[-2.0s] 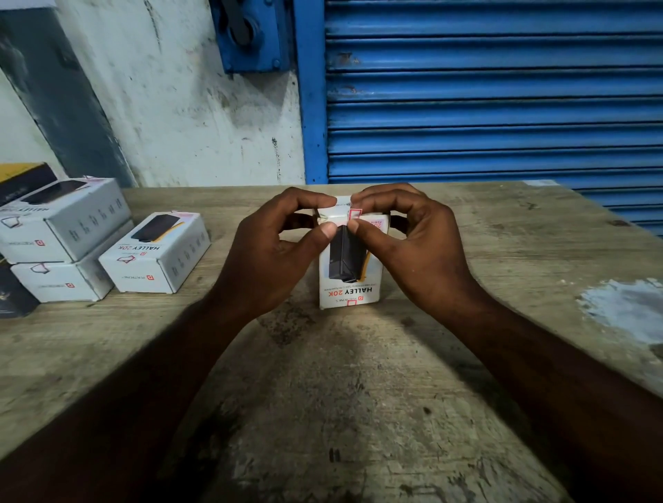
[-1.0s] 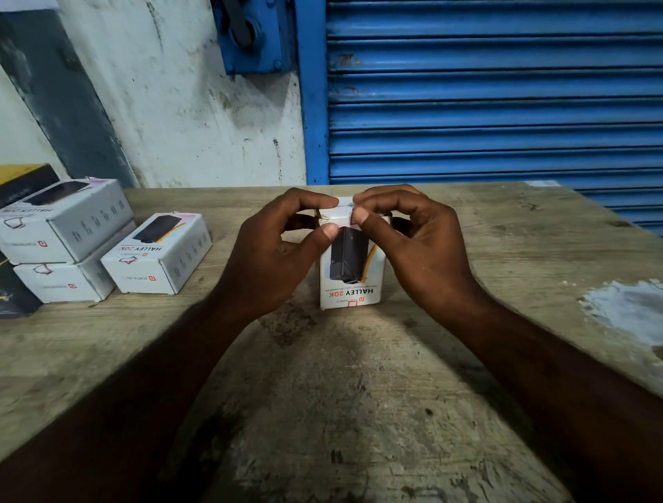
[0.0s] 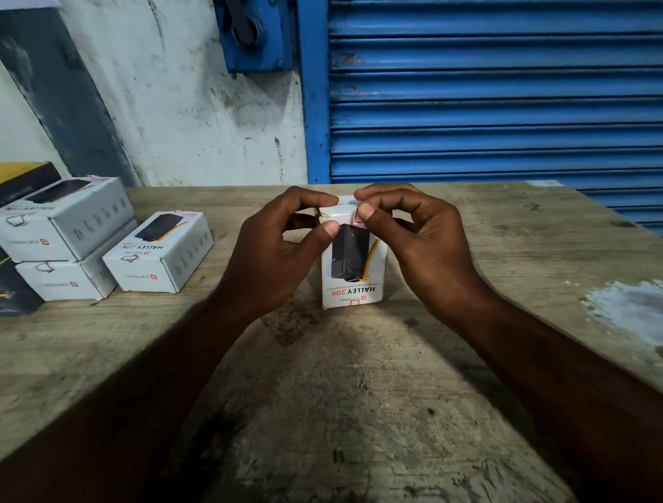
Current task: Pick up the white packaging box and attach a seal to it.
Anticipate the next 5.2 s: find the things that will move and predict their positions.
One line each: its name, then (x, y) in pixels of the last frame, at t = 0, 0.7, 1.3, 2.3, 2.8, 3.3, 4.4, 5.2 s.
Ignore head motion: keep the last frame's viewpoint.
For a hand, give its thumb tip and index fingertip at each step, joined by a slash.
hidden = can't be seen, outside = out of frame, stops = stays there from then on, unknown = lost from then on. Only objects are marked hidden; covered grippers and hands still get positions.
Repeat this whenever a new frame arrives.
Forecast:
left hand: (330, 219)/(332, 199) (332, 220)/(333, 199) (333, 218)/(333, 199) (332, 220)/(334, 200) (334, 222)/(333, 200) (330, 223)/(333, 200) (337, 219)/(327, 195) (333, 236)/(337, 199)
right hand: (364, 210)/(360, 213) (360, 211)/(357, 210) (356, 217)/(354, 210) (358, 219)/(357, 208) (362, 218)/(363, 201) (362, 222)/(361, 204) (365, 223)/(361, 196) (351, 222)/(364, 195)

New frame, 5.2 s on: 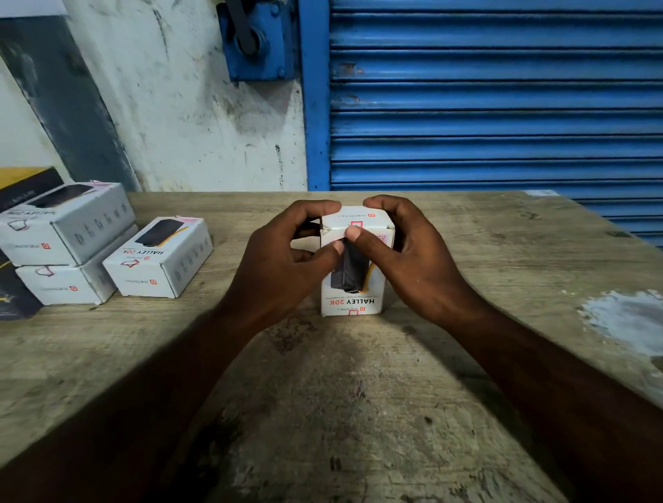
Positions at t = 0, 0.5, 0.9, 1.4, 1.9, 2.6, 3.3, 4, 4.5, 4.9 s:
white Halley 20K power bank box: (354, 261) (352, 262) (352, 263) (354, 262) (354, 262) (353, 262) (354, 262) (349, 245) (351, 240) (351, 239)
left hand: (332, 243)/(336, 207) (331, 242)/(332, 206) (332, 240)/(332, 205) (333, 241)/(331, 206) (333, 242)/(332, 206) (331, 242)/(332, 205) (334, 226)/(336, 213) (335, 234)/(317, 188) (327, 256)/(316, 198) (328, 256)/(315, 202)
right hand: (351, 230)/(363, 204) (358, 235)/(359, 207) (359, 234)/(352, 221) (361, 235)/(356, 216) (362, 232)/(359, 216) (360, 233)/(354, 211) (358, 229)/(364, 199) (369, 236)/(363, 193) (358, 252)/(365, 204) (362, 247)/(370, 195)

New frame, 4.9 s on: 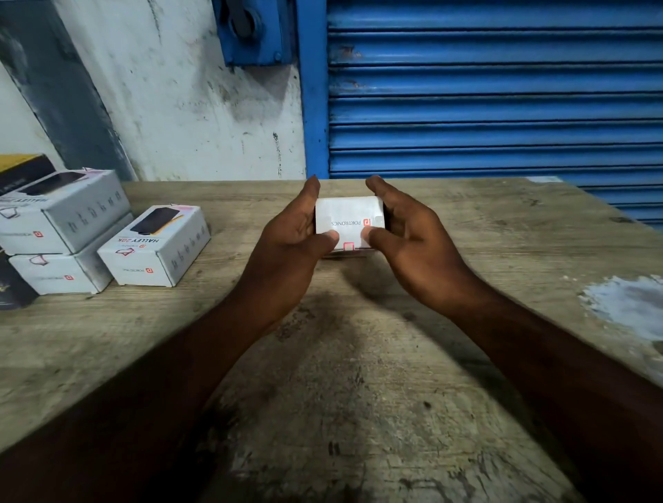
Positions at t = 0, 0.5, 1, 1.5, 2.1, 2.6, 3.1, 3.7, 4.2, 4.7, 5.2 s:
white Halley 20K power bank box: (349, 225) (346, 224) (340, 233) (343, 237) (342, 241) (346, 242) (345, 238) (349, 224) (365, 224) (469, 227) (534, 242)
left hand: (327, 243)/(312, 188) (327, 244)/(310, 186) (327, 221)/(313, 170) (324, 223)/(313, 173) (333, 217)/(313, 177) (320, 225)/(311, 179) (328, 237)/(311, 182) (312, 223)/(320, 216) (334, 232)/(339, 210) (451, 226)/(443, 220) (528, 229)/(532, 234)
right hand: (360, 232)/(369, 180) (350, 254)/(370, 174) (355, 240)/(374, 181) (357, 229)/(368, 189) (363, 229)/(371, 180) (359, 218)/(369, 180) (362, 210)/(351, 194) (365, 219)/(367, 201) (384, 214)/(378, 198) (503, 204)/(498, 209) (572, 222)/(565, 227)

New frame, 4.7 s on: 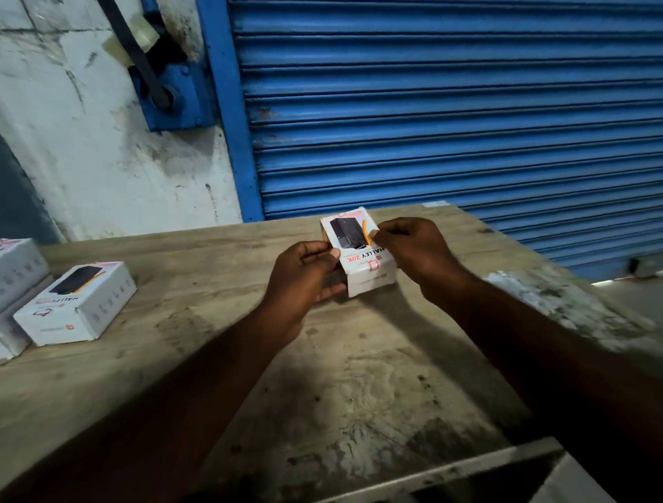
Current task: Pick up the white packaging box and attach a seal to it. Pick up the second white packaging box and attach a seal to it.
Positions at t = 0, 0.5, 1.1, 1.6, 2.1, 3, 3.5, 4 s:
white Halley 20K power bank box: (358, 251) (421, 256) (429, 254) (422, 253) stops
white Halley 20K power bank box: (77, 302) (77, 302) (77, 302) (77, 302) (77, 302) (134, 288) (195, 264) (276, 255)
small red-bordered seal sticker: (42, 312) (42, 312) (42, 312) (42, 312) (42, 312) (43, 310) (132, 277) (243, 246)
left hand: (334, 253)/(332, 249) (401, 248)/(403, 251) (411, 243)/(413, 247) (395, 240)/(390, 244) (243, 237)/(238, 232) (22, 328)/(29, 291) (126, 295)/(117, 268) (241, 281)/(224, 237)
right hand: (372, 232)/(369, 235) (433, 238)/(432, 242) (439, 236)/(441, 241) (448, 216)/(447, 223) (264, 230)/(267, 226) (70, 323)/(84, 283) (147, 308)/(150, 259) (246, 277)/(250, 237)

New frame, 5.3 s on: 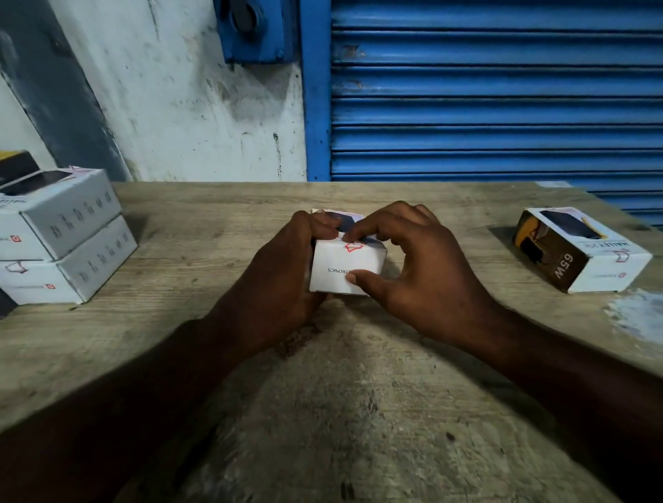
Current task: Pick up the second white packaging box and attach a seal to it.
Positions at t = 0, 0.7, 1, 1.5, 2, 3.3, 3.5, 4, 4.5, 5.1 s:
white Halley 20K power bank box: (347, 254) (348, 257) (349, 257) (338, 240) (341, 221) (341, 258) (345, 258) (351, 261) stops
small red-bordered seal sticker: (353, 247) (360, 255) (362, 256) (359, 232) (369, 218) (341, 224) (347, 223) (356, 226) stops
left hand: (344, 285)/(340, 232) (352, 297)/(343, 236) (352, 297)/(347, 238) (320, 265)/(315, 202) (302, 226)/(301, 203) (331, 249)/(326, 191) (333, 247)/(327, 197) (332, 248)/(332, 195) stops
right hand: (352, 278)/(347, 239) (349, 285)/(349, 248) (348, 286)/(351, 251) (350, 287)/(352, 205) (344, 273)/(369, 185) (347, 247)/(386, 208) (355, 242)/(385, 201) (359, 236)/(380, 218) (365, 229)/(374, 213) (369, 224)/(368, 214)

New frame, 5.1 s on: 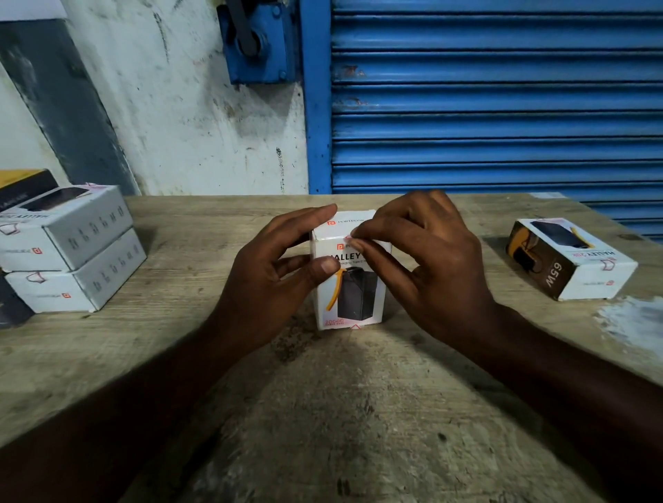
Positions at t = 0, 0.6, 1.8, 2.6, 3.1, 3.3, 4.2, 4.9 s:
small red-bordered seal sticker: (351, 240) (360, 228) (356, 228) (356, 234) stops
right hand: (364, 236)/(363, 227) (368, 230)/(366, 229) (359, 237)/(358, 203) (361, 233)/(355, 226) (354, 244)/(352, 229) (357, 248)/(351, 229) (353, 243)/(351, 227) (347, 256)/(359, 208)

